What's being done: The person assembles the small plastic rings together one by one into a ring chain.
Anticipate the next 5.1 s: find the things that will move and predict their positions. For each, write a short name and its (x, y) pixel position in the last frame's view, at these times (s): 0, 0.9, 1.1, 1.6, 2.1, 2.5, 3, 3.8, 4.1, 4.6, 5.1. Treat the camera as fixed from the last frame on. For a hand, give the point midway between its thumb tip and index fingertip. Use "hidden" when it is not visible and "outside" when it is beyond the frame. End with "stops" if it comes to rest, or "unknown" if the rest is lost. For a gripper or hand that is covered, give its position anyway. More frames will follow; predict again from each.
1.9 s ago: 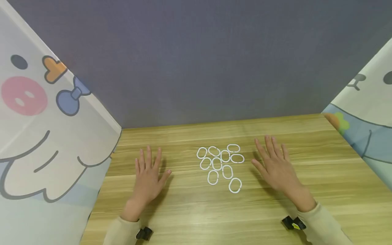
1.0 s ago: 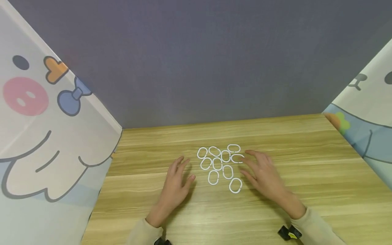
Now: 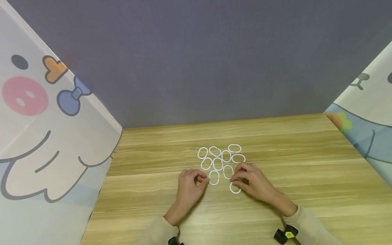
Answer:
white plastic oval ring: (214, 178) (214, 182) (213, 184) (213, 186) (214, 185) (212, 181) (207, 177) (209, 173) (210, 173) (211, 174) (213, 177)
white plastic oval ring: (236, 186) (237, 188) (236, 188) (236, 187) (235, 185) (234, 183) (232, 173) (228, 171) (224, 173) stops
right hand: (233, 186) (234, 187) (234, 187) (236, 185) (235, 184) (235, 182) (234, 170) (230, 170) (226, 172) stops

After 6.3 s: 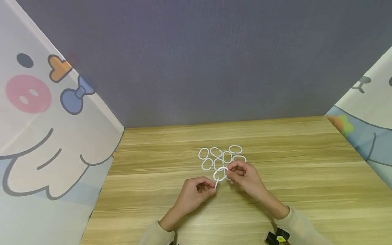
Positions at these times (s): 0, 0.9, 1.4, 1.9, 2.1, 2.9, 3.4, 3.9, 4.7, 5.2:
white plastic oval ring: (217, 183) (214, 181) (211, 184) (204, 186) (199, 187) (199, 189) (199, 189) (200, 190) (205, 190) (205, 190)
white plastic oval ring: (221, 174) (217, 174) (215, 176) (208, 179) (204, 180) stops
left hand: (216, 194) (211, 181) (210, 182) (202, 184) (197, 185) stops
right hand: (228, 176) (225, 180) (223, 184) (223, 179) (224, 176) (221, 164) (214, 161) (210, 159) (208, 161) (207, 162)

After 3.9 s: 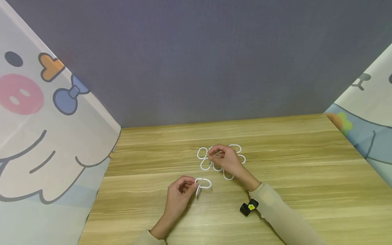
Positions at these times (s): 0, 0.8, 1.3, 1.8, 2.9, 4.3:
right hand: (209, 158) (206, 161) (206, 162) (206, 164) (205, 167) (212, 162)

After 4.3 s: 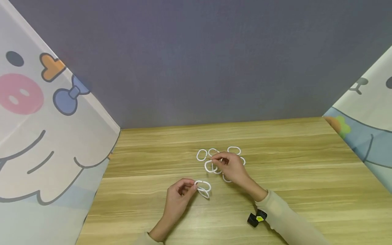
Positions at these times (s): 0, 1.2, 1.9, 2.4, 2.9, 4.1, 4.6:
white plastic oval ring: (203, 193) (204, 193) (203, 194) (205, 194) (205, 194) (204, 195) (207, 200)
white plastic oval ring: (203, 186) (203, 186) (201, 188) (202, 187) (202, 187) (208, 192) (211, 195)
white plastic oval ring: (211, 166) (204, 174) (203, 179) (203, 178) (207, 178) (209, 182) (212, 185)
right hand: (211, 164) (206, 172) (205, 176) (205, 177) (207, 177) (211, 180) (214, 183)

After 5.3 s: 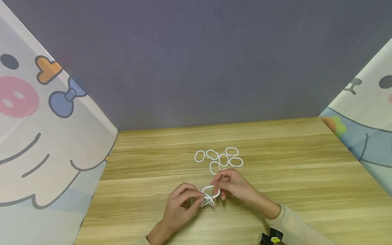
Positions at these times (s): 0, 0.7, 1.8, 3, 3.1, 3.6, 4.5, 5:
white plastic oval ring: (205, 201) (207, 201) (198, 194) (201, 193) (201, 194) (199, 199) (191, 193) (191, 193)
white plastic oval ring: (209, 199) (208, 201) (202, 196) (205, 191) (204, 192) (200, 193) (185, 191) (185, 191)
white plastic oval ring: (211, 192) (210, 193) (205, 187) (206, 184) (206, 185) (201, 187) (186, 183) (187, 184)
left hand: (203, 203) (204, 203) (197, 194) (198, 191) (199, 192) (194, 191) (179, 187) (180, 187)
right hand: (214, 190) (213, 191) (211, 192) (213, 188) (212, 189) (210, 190) (221, 181) (220, 175)

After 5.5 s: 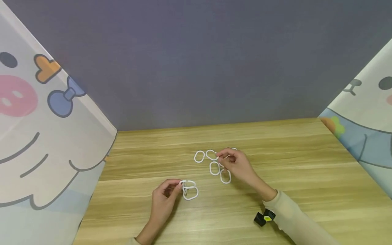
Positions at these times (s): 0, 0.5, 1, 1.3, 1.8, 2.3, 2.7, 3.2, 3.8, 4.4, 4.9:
right hand: (217, 161) (208, 157) (202, 155) (201, 153) (198, 152) (198, 152) (197, 155) (199, 156) (200, 154) (199, 152) (203, 159)

